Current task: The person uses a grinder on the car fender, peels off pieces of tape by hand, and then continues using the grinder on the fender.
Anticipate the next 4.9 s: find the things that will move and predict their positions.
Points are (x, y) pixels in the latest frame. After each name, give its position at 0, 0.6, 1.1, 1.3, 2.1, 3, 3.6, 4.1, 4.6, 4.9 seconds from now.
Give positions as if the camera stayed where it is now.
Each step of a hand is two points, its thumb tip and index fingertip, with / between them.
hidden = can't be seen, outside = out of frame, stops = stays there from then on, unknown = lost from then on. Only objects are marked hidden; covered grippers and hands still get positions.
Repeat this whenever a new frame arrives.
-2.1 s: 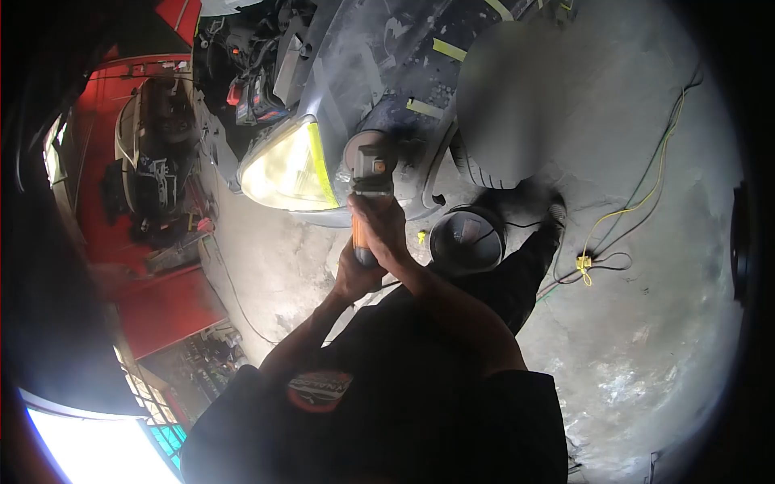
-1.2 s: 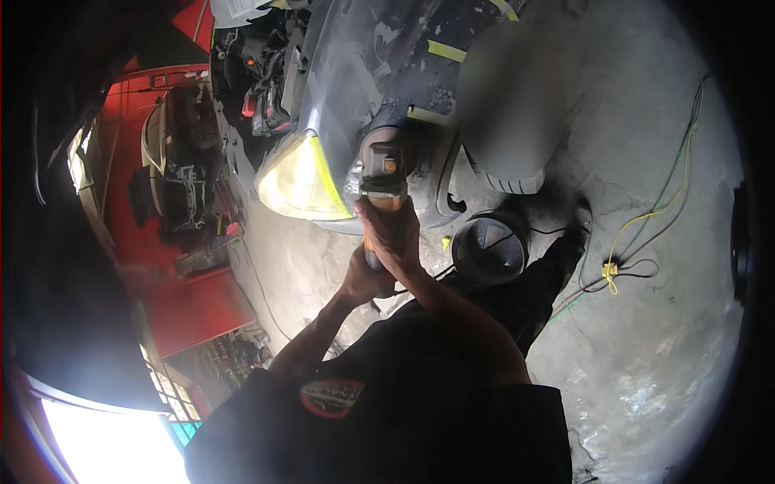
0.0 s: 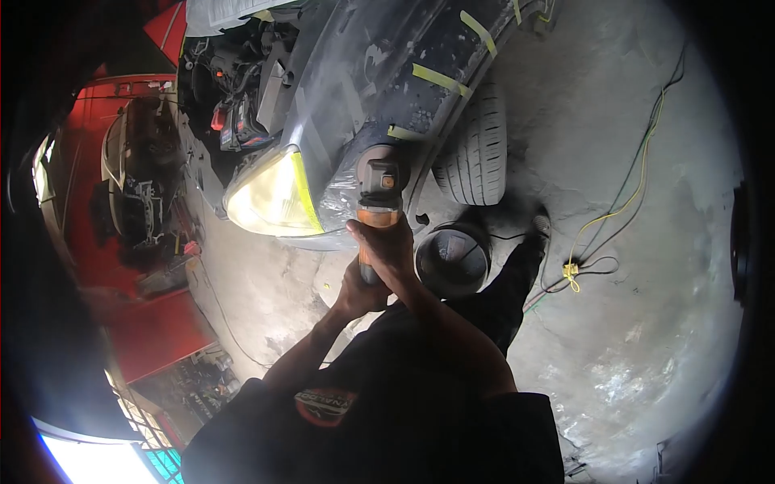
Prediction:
orange angle grinder: (378, 211) (395, 221) (389, 220) (393, 222) (402, 232) (412, 216) (417, 221) (411, 219) (399, 227) (390, 222)
left hand: (392, 285)/(384, 264) (408, 290)/(387, 261) (400, 286)/(384, 261) (404, 283)/(385, 256) (404, 294)/(386, 268) (414, 282)/(393, 253) (414, 283)/(393, 254) (415, 285)/(396, 255) (407, 293)/(392, 261) (401, 288)/(387, 257)
right hand: (348, 225)/(373, 215) (371, 235)/(374, 235) (367, 230)/(368, 230) (371, 233)/(373, 232) (380, 240)/(381, 241) (394, 225)/(392, 224) (397, 228)/(394, 229) (390, 227)/(390, 228) (376, 234)/(378, 236) (365, 229)/(369, 231)

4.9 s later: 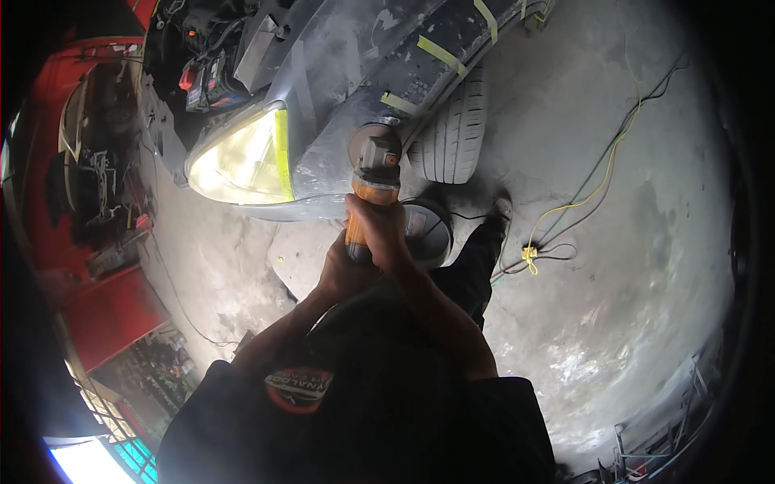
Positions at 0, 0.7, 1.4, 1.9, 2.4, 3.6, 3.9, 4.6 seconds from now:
right hand: (350, 195)/(351, 199) (348, 193)/(352, 195) (349, 185)/(349, 188) (363, 193)/(361, 195) (361, 189)/(362, 191) (345, 185)/(357, 184) (349, 189)/(362, 188) (354, 191)/(364, 193)

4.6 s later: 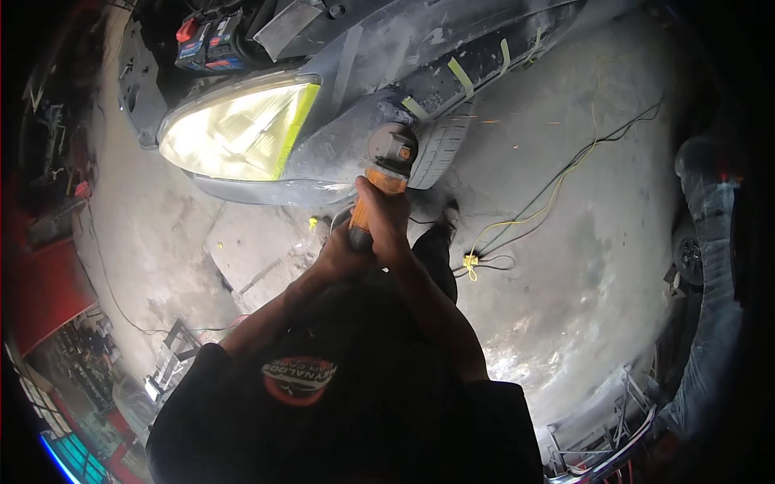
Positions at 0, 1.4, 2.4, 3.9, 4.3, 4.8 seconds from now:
orange angle grinder: (385, 179) (376, 181) (381, 192) (390, 188) (402, 179) (395, 185)
left hand: (382, 258)/(372, 223) (369, 253)/(361, 224) (375, 255)/(358, 225) (379, 247)/(362, 220) stops
right hand: (360, 179)/(365, 183) (350, 182)/(357, 183) (368, 191)/(363, 193) (378, 190)/(374, 189) (395, 180)/(387, 180) (382, 185)/(376, 186)

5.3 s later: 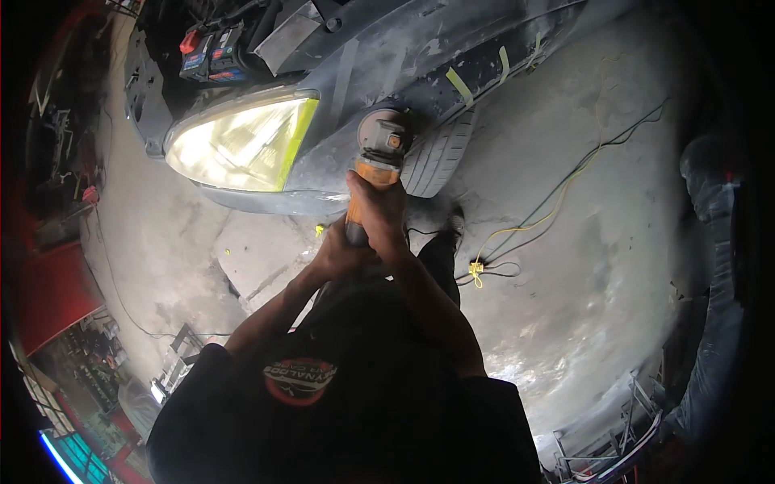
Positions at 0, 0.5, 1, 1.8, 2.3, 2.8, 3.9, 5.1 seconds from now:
orange angle grinder: (378, 173) (380, 171) (370, 184) (366, 192) (471, 211) (499, 226) (517, 296) (590, 235)
left hand: (376, 253)/(369, 224) (377, 251)/(370, 218) (371, 257)/(363, 223) (367, 262)/(357, 225) (429, 288)/(426, 244) (457, 310)/(455, 272) (415, 352)/(397, 316) (417, 184)/(421, 182)
right hand: (354, 176)/(362, 176) (354, 176)/(362, 177) (347, 187)/(356, 184) (341, 196)/(349, 193) (481, 188)/(467, 187) (508, 199)/(490, 200) (528, 285)/(524, 268) (586, 228)/(580, 227)

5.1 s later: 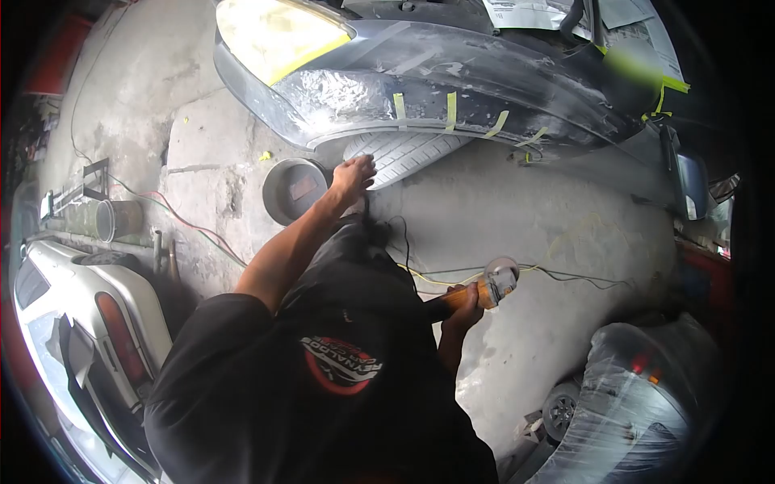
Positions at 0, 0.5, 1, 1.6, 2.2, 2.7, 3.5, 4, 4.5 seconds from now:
orange angle grinder: (475, 294) (485, 298) (533, 275) (547, 273) (547, 266) (548, 268) (550, 271) (552, 280) (553, 287)
yellow-green masking tape strip: (400, 108) (400, 108) (400, 108) (400, 108) (402, 127) (404, 142) hidden hidden hidden
left hand: (365, 156)/(370, 159) (374, 134)/(381, 134) (376, 129)/(382, 127) (376, 129)/(379, 125) (397, 99)/(396, 88) (408, 165)/(405, 165) (370, 144)/(369, 147) (384, 122)/(372, 121) (382, 120)/(368, 117)
right hand: (474, 285)/(469, 283) (493, 283)/(489, 284) (537, 263)/(531, 264) (553, 262)/(547, 264) (551, 256)/(544, 258) (553, 256)/(546, 258) (552, 261)/(547, 262) (553, 271)/(546, 274) (554, 280)/(546, 283)

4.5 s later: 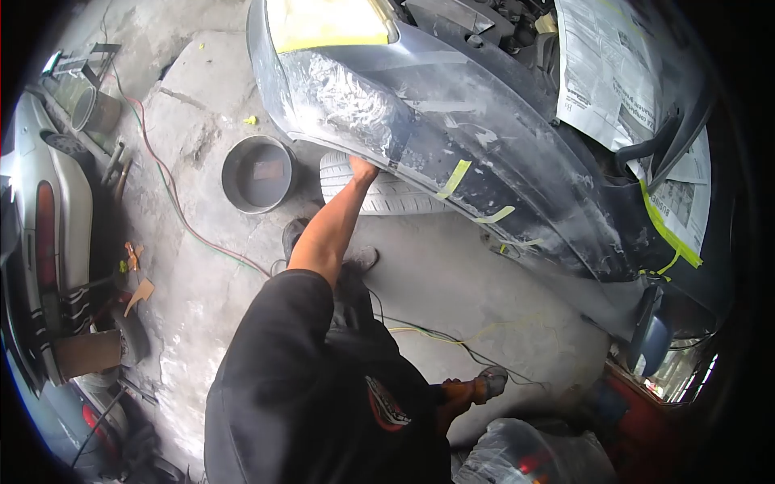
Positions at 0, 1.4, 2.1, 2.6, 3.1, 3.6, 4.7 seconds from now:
yellow-green masking tape strip: (454, 179) (454, 179) (454, 179) (454, 179) (454, 179) hidden (427, 207)
left hand: (378, 145)/(365, 134) (346, 149)/(354, 146) (350, 151)/(357, 146) (397, 182)/(403, 178) (440, 200)/(429, 187) (465, 180)/(466, 166) (419, 238)/(416, 233)
right hand: (473, 384)/(464, 383) (480, 371)/(468, 370) (479, 371)/(468, 370) (477, 369)/(471, 367) (480, 372)/(474, 372) (478, 374)/(474, 368) (480, 370)/(476, 365)

